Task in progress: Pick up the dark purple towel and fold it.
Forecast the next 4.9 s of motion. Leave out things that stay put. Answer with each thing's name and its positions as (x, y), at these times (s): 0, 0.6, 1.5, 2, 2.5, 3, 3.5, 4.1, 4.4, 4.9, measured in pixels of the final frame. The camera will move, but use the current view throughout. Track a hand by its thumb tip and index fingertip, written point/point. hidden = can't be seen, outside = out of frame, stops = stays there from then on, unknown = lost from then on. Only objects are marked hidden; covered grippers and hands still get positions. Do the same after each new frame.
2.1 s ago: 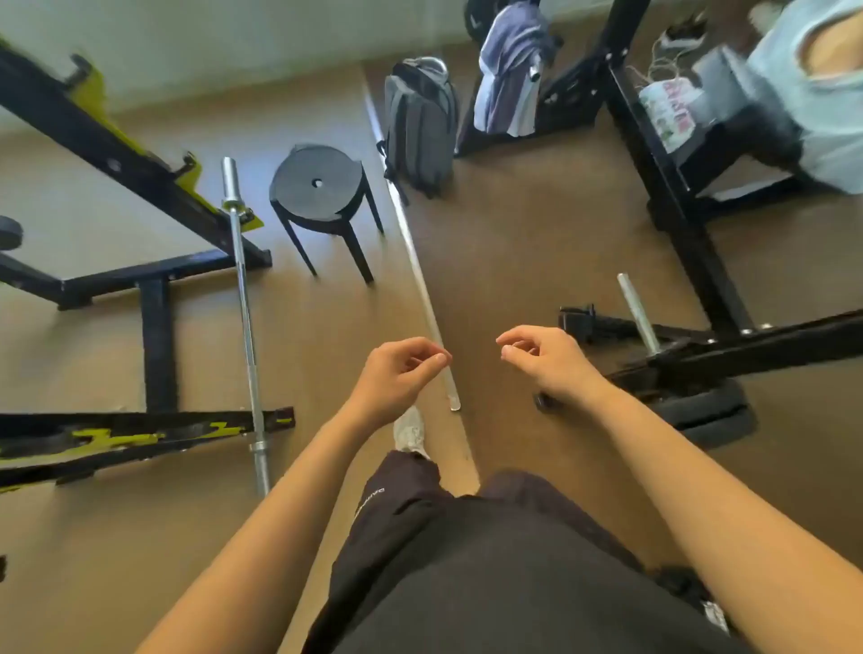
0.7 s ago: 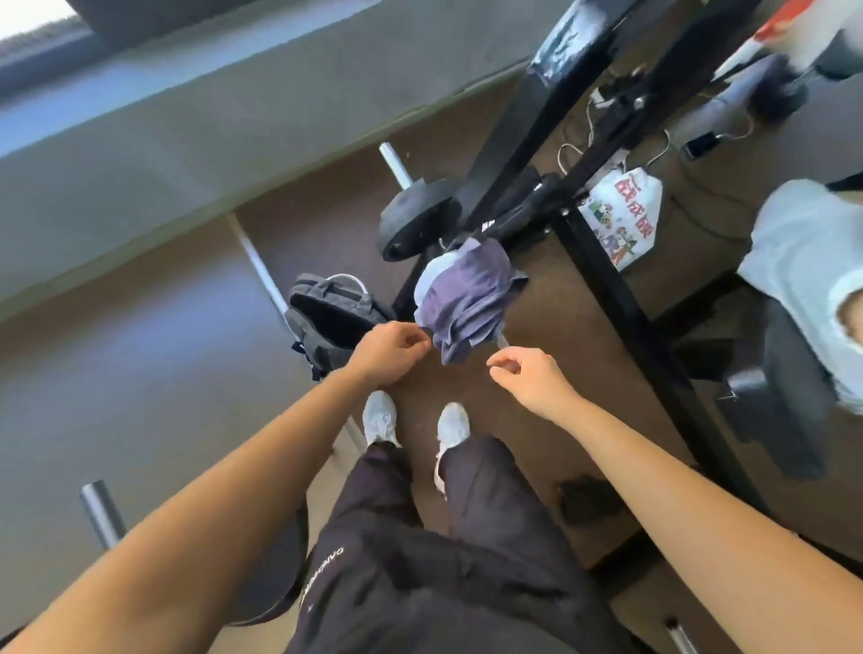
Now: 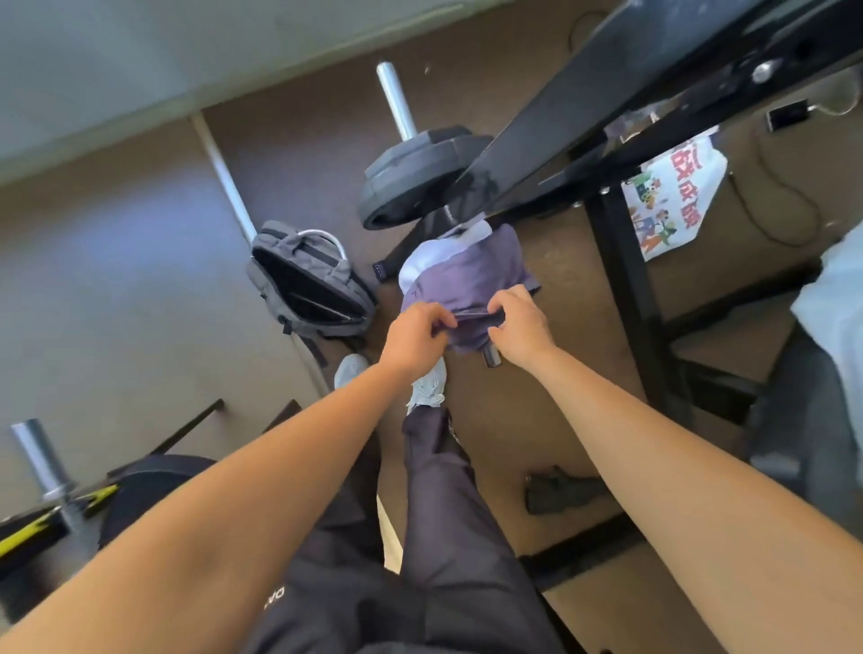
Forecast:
dark purple towel: (469, 283) (362, 336) outside (146, 230) (233, 277) (217, 329) (233, 325) (249, 379) (257, 375) (227, 398)
left hand: (433, 339)/(448, 329) (330, 310)/(341, 285) outside outside (97, 207)/(79, 226) (22, 256)/outside (37, 253)/(26, 272) (213, 383)/(202, 398) (227, 392)/(220, 393) (217, 386)/(224, 381)
right hand: (498, 330)/(493, 314) (421, 323)/(421, 336) outside (233, 285)/(248, 280) (290, 323)/(293, 314) (333, 407)/(328, 391) (359, 398)/(352, 414) (243, 388)/(237, 391) (234, 400)/(234, 394) (217, 406)/(208, 401)

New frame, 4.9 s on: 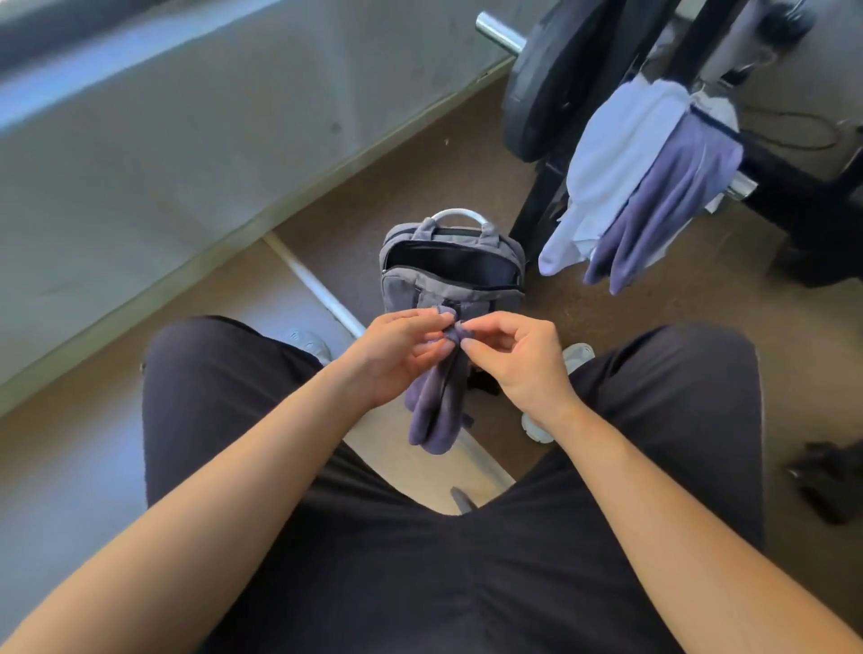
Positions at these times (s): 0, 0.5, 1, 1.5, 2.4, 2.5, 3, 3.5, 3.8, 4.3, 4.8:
dark purple towel: (440, 388) (444, 382) (453, 391) (456, 363) (477, 345) (477, 345) (487, 351) (466, 330) (463, 337) (436, 332) (425, 328)
left hand: (452, 321)/(456, 316) (466, 335)/(458, 326) (457, 340)/(463, 336) (454, 328)/(471, 324) (412, 333)/(437, 330) (428, 336)/(456, 336) (431, 337)/(409, 348) (385, 341)/(358, 349) (356, 325)/(356, 318) (347, 292)/(333, 276) (342, 281)/(339, 293)
right hand: (465, 341)/(460, 324) (469, 347)/(457, 302) (470, 327)/(472, 320) (478, 324)/(476, 313) (507, 293)/(517, 293) (506, 291)/(517, 295) (536, 277)/(535, 270) (561, 267)/(557, 254) (572, 275)/(572, 271) (555, 300)/(558, 293) (534, 313)/(531, 308)

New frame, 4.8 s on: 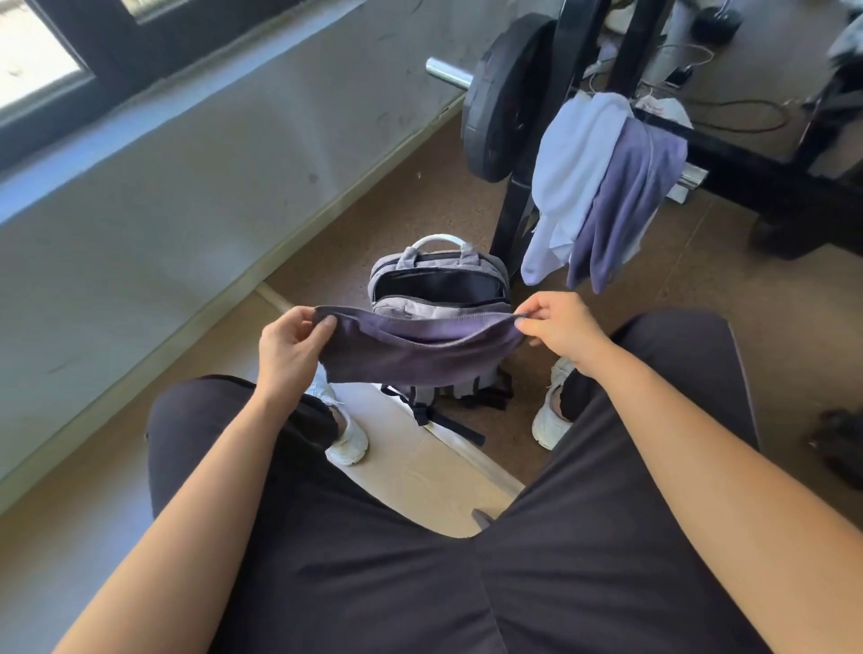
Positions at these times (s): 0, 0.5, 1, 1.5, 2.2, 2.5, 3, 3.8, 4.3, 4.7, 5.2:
dark purple towel: (418, 351) (428, 378) (432, 380) (426, 395) (452, 370) (460, 361) (465, 343) (464, 341) (453, 346) (463, 337) (475, 347)
left hand: (332, 317)/(331, 329) (366, 335)/(359, 345) (430, 357)/(424, 360) (433, 366)/(429, 357) (453, 373)/(442, 364) (473, 390)/(457, 332) (450, 372)/(445, 323) (453, 359)/(432, 333) (430, 342)/(423, 322) (403, 368)/(412, 347) (382, 384)/(411, 371)
right hand: (520, 321)/(516, 316) (496, 318)/(503, 323) (444, 360)/(435, 356) (440, 364)/(417, 326) (471, 318)/(459, 315) (493, 309)/(480, 300) (513, 293)/(504, 282) (504, 307)/(494, 298) (485, 326)/(476, 321) (534, 293)/(530, 286) (558, 292)/(553, 292)

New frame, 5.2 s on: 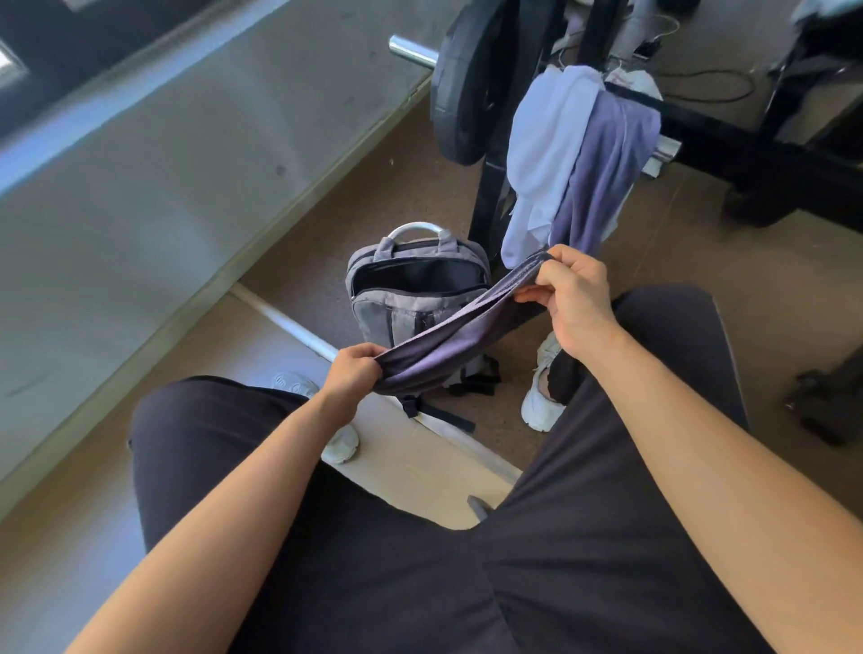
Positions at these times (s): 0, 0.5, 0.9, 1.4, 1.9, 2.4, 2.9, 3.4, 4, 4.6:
dark purple towel: (458, 337) (478, 335) (489, 330) (500, 326) (466, 291) (436, 290) (452, 287) (458, 293) (466, 314) (461, 333)
left hand: (365, 381)/(394, 366) (378, 383)/(399, 369) (391, 381)/(426, 373) (415, 381)/(425, 375) (459, 334)/(436, 314) (411, 332)/(425, 337) (409, 344)/(397, 365) (388, 372)/(411, 366) (349, 336)/(350, 355) (377, 338)/(368, 332)
right hand: (538, 276)/(533, 276) (557, 275)/(552, 259) (563, 271)/(560, 258) (556, 259)/(555, 255) (476, 238)/(475, 232) (434, 224)/(444, 222) (458, 194)/(477, 208) (481, 216)/(500, 228) (546, 238)/(564, 254) (536, 258)/(541, 274)

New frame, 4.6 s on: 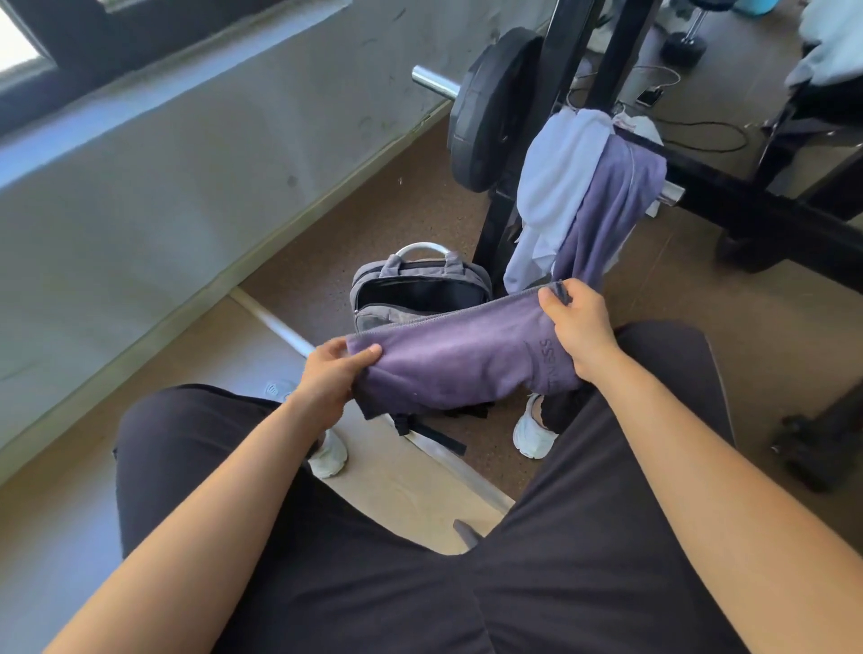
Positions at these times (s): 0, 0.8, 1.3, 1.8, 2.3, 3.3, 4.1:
dark purple towel: (465, 355) (427, 386) (442, 343) (422, 330) (429, 348) (439, 354) (433, 339)
left hand: (381, 353)/(372, 347) (417, 332)/(412, 311) (402, 322)/(384, 323) (413, 338)/(409, 316) (423, 350)/(423, 324) (391, 315)/(408, 303) (406, 344)/(405, 329)
right hand: (544, 288)/(547, 303) (430, 334)/(428, 344) (469, 334)/(462, 321) (466, 331)/(476, 301) (462, 316)/(468, 321) (497, 292)/(495, 306) (458, 341)/(453, 317)

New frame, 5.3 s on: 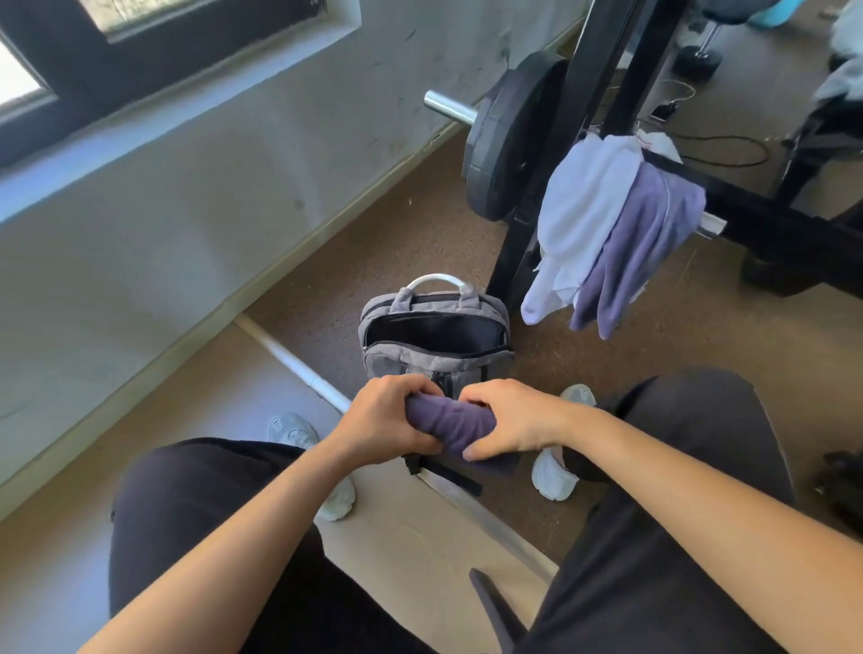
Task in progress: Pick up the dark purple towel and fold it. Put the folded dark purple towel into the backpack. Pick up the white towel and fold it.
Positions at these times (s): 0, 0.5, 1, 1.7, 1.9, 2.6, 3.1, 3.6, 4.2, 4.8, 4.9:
dark purple towel: (456, 423) (465, 285) (448, 350) hidden hidden hidden hidden hidden hidden hidden hidden
white towel: (578, 216) (578, 216) (578, 216) (578, 216) (578, 216) (578, 216) (578, 216) (581, 207) (501, 269) (468, 384) (443, 418)
gray backpack: (436, 353) (436, 335) (424, 337) (424, 342) (427, 344) (436, 354) (455, 370) stops
left hand: (442, 448)/(444, 407) (411, 330)/(414, 321) (423, 396)/(411, 318) (429, 396)/(416, 318) (430, 396)/(417, 318) (431, 366)/(429, 314) (507, 313)/(511, 311) (580, 207)/(570, 219) (501, 177)/(496, 200) (493, 367)/(497, 359) (485, 401)/(478, 390)
right hand: (464, 453)/(462, 423) (471, 301)/(473, 283) (460, 362)/(459, 349) (471, 411)/(453, 394) (463, 411)/(450, 391) (471, 356)/(461, 336) (586, 254)/(589, 248) (632, 229)/(649, 191) (613, 226)/(650, 182) (498, 332)/(466, 328) (482, 374)/(467, 371)

